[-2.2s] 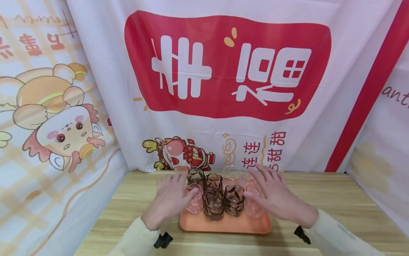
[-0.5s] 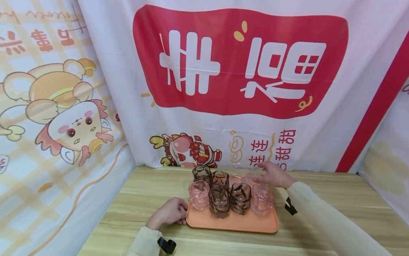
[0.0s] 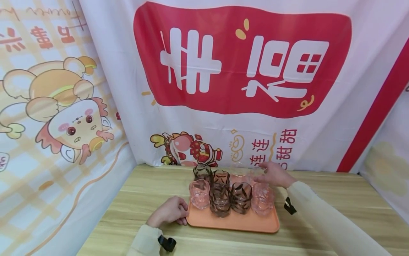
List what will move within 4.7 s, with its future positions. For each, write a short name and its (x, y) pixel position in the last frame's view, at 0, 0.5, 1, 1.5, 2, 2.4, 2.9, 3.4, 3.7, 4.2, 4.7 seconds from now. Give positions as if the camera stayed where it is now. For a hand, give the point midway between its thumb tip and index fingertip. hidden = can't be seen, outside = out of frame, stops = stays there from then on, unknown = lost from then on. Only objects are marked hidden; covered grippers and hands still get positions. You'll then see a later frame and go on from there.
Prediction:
clear glass cup: (259, 176) (260, 175) (270, 171) (273, 170) stops
right hand: (252, 172) (254, 171) (267, 163) (270, 162) (269, 164) (268, 163) (269, 162) (261, 188) (260, 193) stops

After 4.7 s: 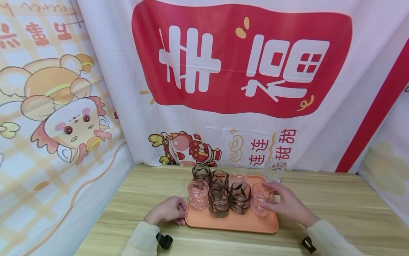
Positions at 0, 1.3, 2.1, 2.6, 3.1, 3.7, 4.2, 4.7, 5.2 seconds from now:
pale pink glass cup: (262, 199) (291, 184) (296, 174) (294, 173) stops
right hand: (257, 193) (288, 176) (294, 166) (291, 165) (290, 166) (290, 161) (268, 160) (247, 165) (235, 168)

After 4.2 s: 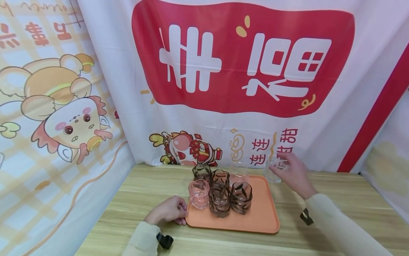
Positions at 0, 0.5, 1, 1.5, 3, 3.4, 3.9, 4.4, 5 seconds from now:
clear glass cup: (239, 173) (239, 173) (239, 173) (240, 173) (273, 177) (282, 184) stops
right hand: (269, 160) (248, 165) (235, 168) (234, 169) (269, 165) (279, 172) (279, 177) (279, 176) (279, 173)

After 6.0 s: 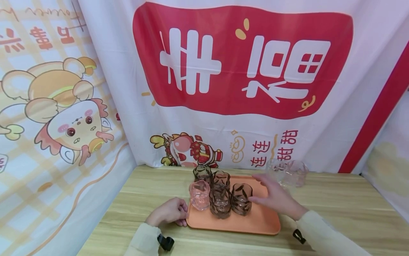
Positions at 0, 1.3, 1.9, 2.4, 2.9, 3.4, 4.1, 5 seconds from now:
smoky gray glass cup: (242, 199) (242, 198) (251, 189) (275, 173) (301, 171) (314, 182) (308, 189) (307, 190)
right hand: (247, 185) (238, 190) (247, 181) (271, 166) (299, 164) (311, 175) (302, 183) (305, 181)

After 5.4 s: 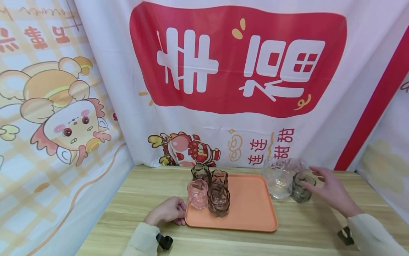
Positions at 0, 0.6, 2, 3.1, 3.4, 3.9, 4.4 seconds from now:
smoky gray glass cup: (219, 178) (219, 178) (219, 177) (222, 178) (224, 179) (227, 180) (241, 186)
right hand: (301, 174) (272, 174) (213, 174) (217, 175) (220, 176) (223, 176) (237, 181)

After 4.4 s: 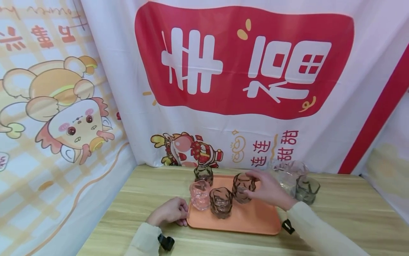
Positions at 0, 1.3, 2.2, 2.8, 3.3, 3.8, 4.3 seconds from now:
smoky gray glass cup: (243, 188) (293, 207) (293, 210) stops
right hand: (240, 182) (290, 203) (291, 204) (272, 198) (240, 198) (222, 196) (218, 196)

